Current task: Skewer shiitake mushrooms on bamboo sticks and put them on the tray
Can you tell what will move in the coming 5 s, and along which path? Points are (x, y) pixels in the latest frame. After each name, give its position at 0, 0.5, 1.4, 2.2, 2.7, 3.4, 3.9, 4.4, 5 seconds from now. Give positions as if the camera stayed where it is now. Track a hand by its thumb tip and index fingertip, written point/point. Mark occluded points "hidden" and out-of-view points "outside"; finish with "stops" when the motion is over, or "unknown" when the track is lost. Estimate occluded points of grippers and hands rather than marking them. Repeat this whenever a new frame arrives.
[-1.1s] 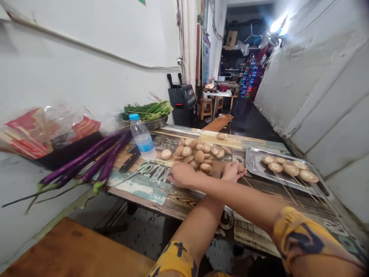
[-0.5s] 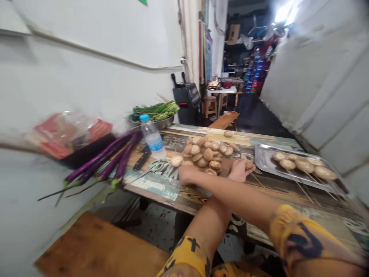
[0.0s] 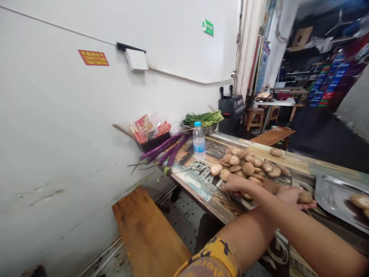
round shiitake mushroom: (304, 198) (304, 197) (305, 199) (319, 202) (323, 202) (314, 206) (314, 206) (314, 205) (310, 205)
bamboo skewer: (317, 224) (315, 222) (317, 246) (336, 256) (346, 258) (345, 253) (346, 256) (345, 254) (335, 248)
brown shiitake mushroom: hidden hidden hidden hidden (282, 167) (286, 173) (290, 175) (294, 177) (293, 181)
bamboo skewer: hidden (341, 214) (333, 226) hidden hidden hidden hidden hidden hidden
right hand: (226, 188)/(228, 191) (342, 226)/(339, 233) (342, 241)/(336, 239) (346, 236)/(328, 230) (354, 241)/(333, 235) (348, 245)/(327, 240) (347, 245)/(327, 239) (343, 243)/(324, 239) (335, 243)/(319, 242)

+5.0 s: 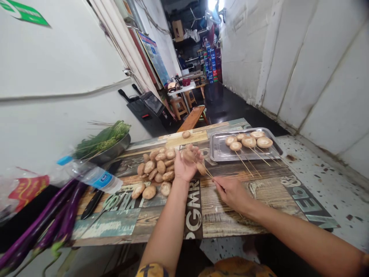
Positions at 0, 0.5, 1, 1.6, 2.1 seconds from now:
left hand: (179, 148)/(192, 146) (180, 152)/(191, 154) (181, 153)/(192, 153) (183, 152)/(195, 151) (182, 150)/(197, 147)

